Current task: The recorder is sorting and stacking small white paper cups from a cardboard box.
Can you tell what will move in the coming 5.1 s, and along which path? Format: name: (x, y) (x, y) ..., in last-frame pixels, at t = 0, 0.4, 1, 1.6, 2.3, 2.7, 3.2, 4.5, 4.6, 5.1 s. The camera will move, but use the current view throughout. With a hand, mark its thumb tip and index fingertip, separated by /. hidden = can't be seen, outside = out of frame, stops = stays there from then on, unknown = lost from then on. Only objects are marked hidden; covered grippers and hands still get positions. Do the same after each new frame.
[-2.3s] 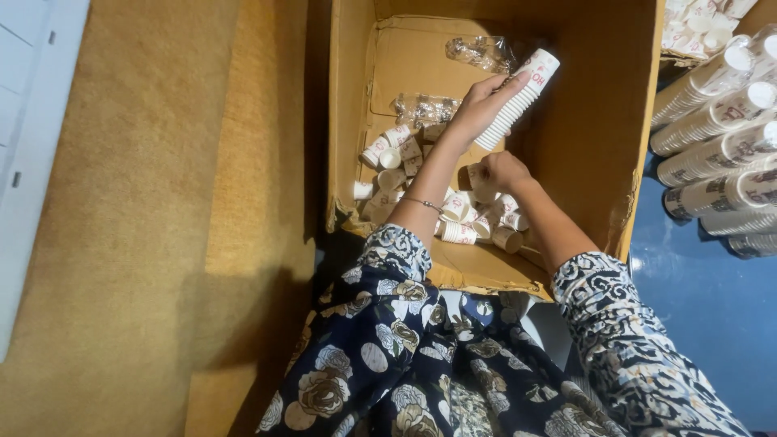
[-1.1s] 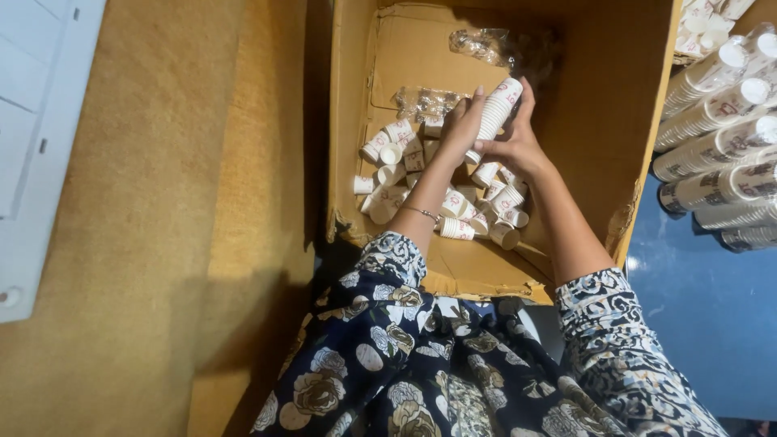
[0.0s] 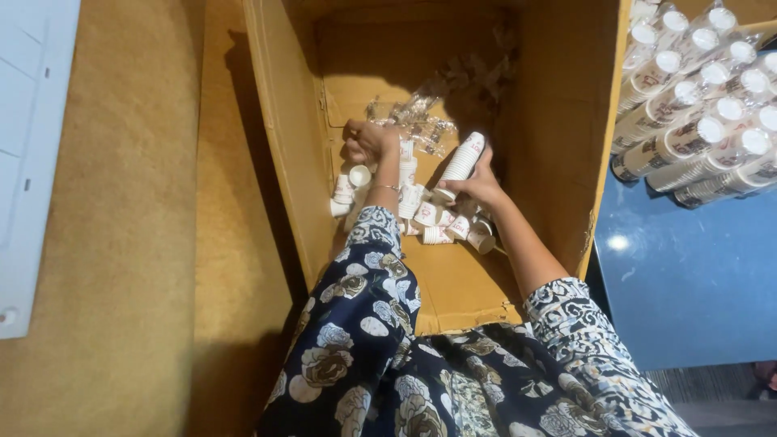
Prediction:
tall stack of white paper cups: (460, 168) (455, 158) (457, 150) (455, 152) (463, 150) (435, 190) (430, 178) (426, 162) (423, 169) (416, 170)
clear plastic sleeve: (410, 112) (403, 113) (382, 141) (399, 145) (373, 145) (403, 148) (404, 136) (391, 135) (386, 140) (381, 133)
left hand: (397, 129)/(352, 126) (393, 112)/(403, 115) (383, 135)/(394, 137) (399, 153)/(401, 146) (388, 136)/(385, 143) (405, 143)/(406, 144) (417, 148)/(413, 145) (425, 154)/(415, 141) (401, 145)/(371, 117) (416, 145)/(408, 150)
right hand: (443, 185)/(486, 140) (444, 180)/(481, 120) (449, 168)/(484, 114) (451, 176)/(477, 111) (458, 174)/(485, 108) (448, 221)/(428, 147) (439, 211)/(429, 147) (436, 191)/(442, 154) stops

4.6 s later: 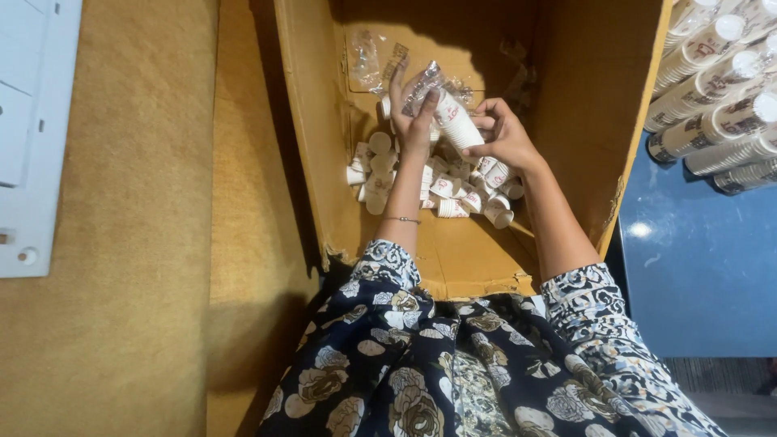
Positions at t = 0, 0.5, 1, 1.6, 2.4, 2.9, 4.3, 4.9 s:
tall stack of white paper cups: (456, 123) (448, 125) (443, 126) (458, 109) (453, 114) (469, 99) (446, 120) (466, 99)
clear plastic sleeve: (420, 85) (414, 81) (403, 82) (423, 51) (429, 60) (449, 66) (446, 120) (466, 99)
left hand: (435, 93)/(403, 62) (449, 97)/(440, 103) (428, 85)/(418, 80) (469, 96)/(471, 100) (454, 91)/(463, 95) (445, 89)/(470, 106) (435, 86)/(450, 96) (482, 101)/(488, 117)
right hand: (468, 152)/(477, 111) (466, 146)/(479, 107) (460, 147)/(466, 124) (479, 115)/(489, 104) (469, 124)/(484, 119) (485, 115)/(495, 106) (469, 135)/(476, 122) (490, 118)/(501, 108)

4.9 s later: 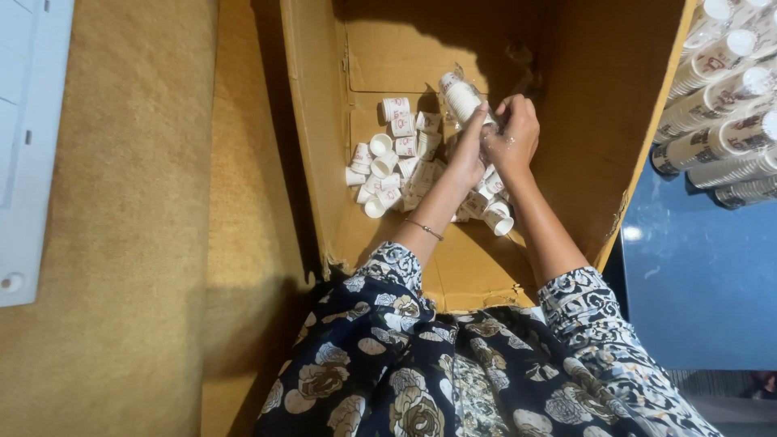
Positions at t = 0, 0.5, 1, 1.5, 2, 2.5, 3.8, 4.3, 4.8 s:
tall stack of white paper cups: (467, 103) (458, 96) (499, 97) (504, 78) (503, 77) (509, 69) (580, 35) outside outside
clear plastic sleeve: (467, 103) (458, 99) (499, 97) (500, 80) (500, 77) (507, 69) (578, 36) outside outside
left hand: (483, 106)/(489, 122) (471, 103)/(472, 121) (488, 145)/(467, 97) (452, 82)/(441, 64) (453, 67)/(454, 64) (461, 77)/(464, 66) (459, 65)/(461, 64) (503, 89)/(506, 85) (554, 147)/(557, 143)
right hand: (490, 122)/(502, 113) (511, 97)/(520, 88) (507, 77)/(544, 48) (522, 66)/(554, 46) (522, 68)/(554, 46) (529, 62)/(549, 37) (552, 60)/(690, 26) outside outside

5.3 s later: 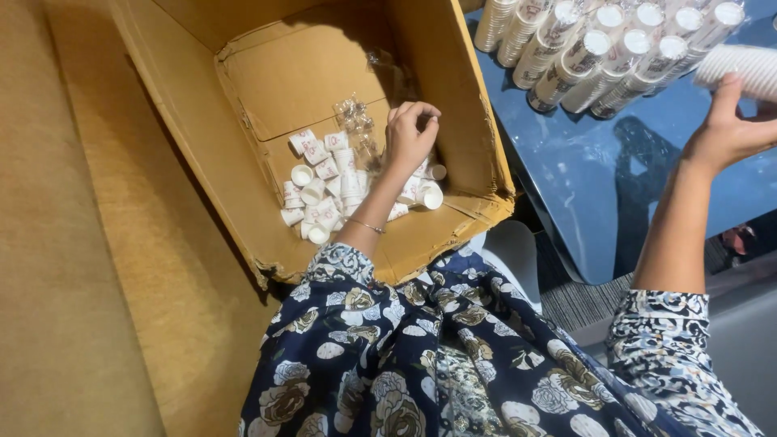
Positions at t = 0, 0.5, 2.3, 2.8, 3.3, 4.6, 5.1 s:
tall stack of white paper cups: (743, 70) (669, 73) hidden hidden hidden hidden hidden
clear plastic sleeve: (743, 70) (669, 73) hidden hidden hidden hidden hidden
large cardboard box: (334, 124) (334, 124) (388, 153) (395, 145) (375, 142) (355, 139) (355, 139)
right hand: (713, 91)/outside (634, 105)/(738, 64) (514, 111)/(532, 55) (520, 149)/(549, 102) (369, 174)/(357, 166) (365, 121)/(366, 97) (353, 111)/(352, 94)

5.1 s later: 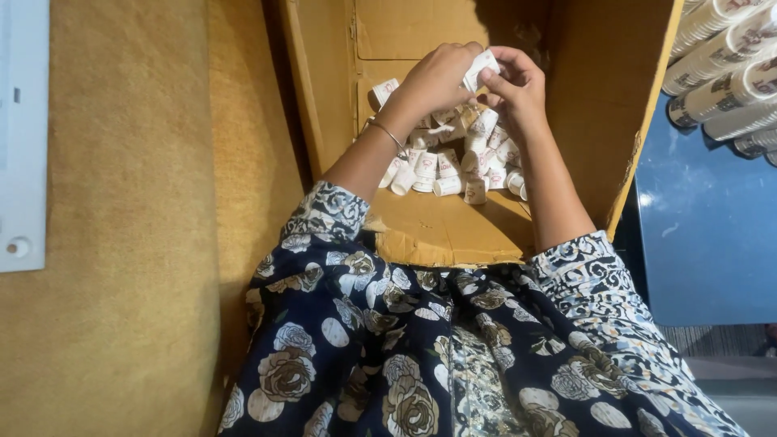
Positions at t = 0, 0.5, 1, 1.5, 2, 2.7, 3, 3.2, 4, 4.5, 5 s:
short stack of white paper cups: (481, 69) (479, 61) (451, 78) (429, 91) (429, 85) (441, 90) (436, 72) (441, 71) (445, 71) (446, 71) (458, 86)
white paper cup: hidden hidden hidden hidden hidden hidden hidden hidden hidden (479, 125) (481, 81)
left hand: (472, 101)/(476, 61) (481, 68)/(469, 33) (432, 123)/(414, 80) (430, 86)/(421, 79) (430, 81)/(420, 73) (439, 72)/(446, 71) (429, 61)/(428, 61) (436, 58)/(435, 58) (441, 58)/(440, 57) (443, 57)/(443, 57) (460, 70)/(458, 69)
right hand: (484, 71)/(487, 52) (504, 60)/(501, 62) (471, 97)/(474, 87) (441, 160)/(443, 146) (434, 164)/(423, 144) (457, 83)/(464, 81) (456, 149)/(448, 137) (455, 151)/(452, 150) (440, 167)/(437, 162) (461, 142)/(459, 139) (486, 83)/(491, 89)

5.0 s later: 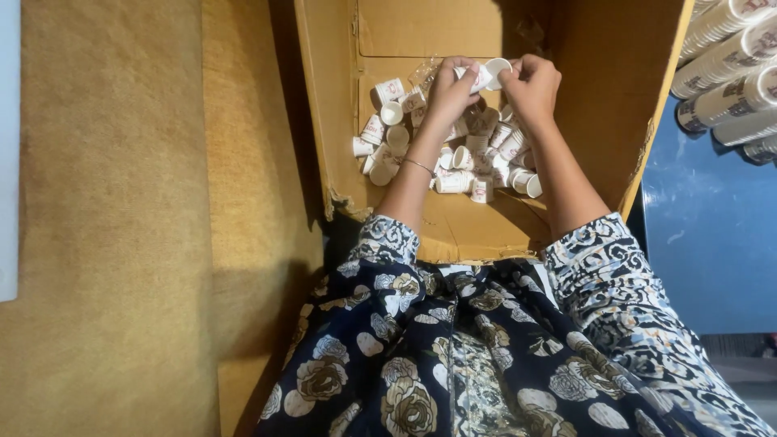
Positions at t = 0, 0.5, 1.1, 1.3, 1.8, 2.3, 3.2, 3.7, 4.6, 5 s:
short stack of white paper cups: (471, 78) (466, 65) (461, 72) (463, 74) (469, 71) (449, 49) (452, 51) (464, 63) (461, 57) (460, 53)
white paper cup: (495, 73) (482, 56) hidden hidden hidden hidden hidden hidden hidden hidden
white paper cup: hidden hidden (499, 114) (499, 87) (482, 71) hidden hidden hidden hidden hidden
white paper cup: hidden hidden hidden hidden hidden hidden (456, 124) (494, 61) hidden hidden
left hand: (474, 62)/(472, 60) (469, 55)/(462, 48) (450, 59)/(455, 59) (455, 57)/(459, 62) (464, 47)/(462, 55) (456, 37)/(443, 36) (459, 40)/(446, 37) (469, 45)/(461, 46) (468, 41)/(453, 38) (467, 42)/(453, 39)
right hand: (501, 74)/(505, 81) (490, 81)/(495, 71) (507, 114)/(511, 112) (487, 97)/(494, 77) (485, 88)/(473, 45) (459, 113)/(459, 106) (461, 124)/(466, 121) (508, 53)/(505, 51) (450, 154)/(455, 127) (471, 108)/(480, 86)

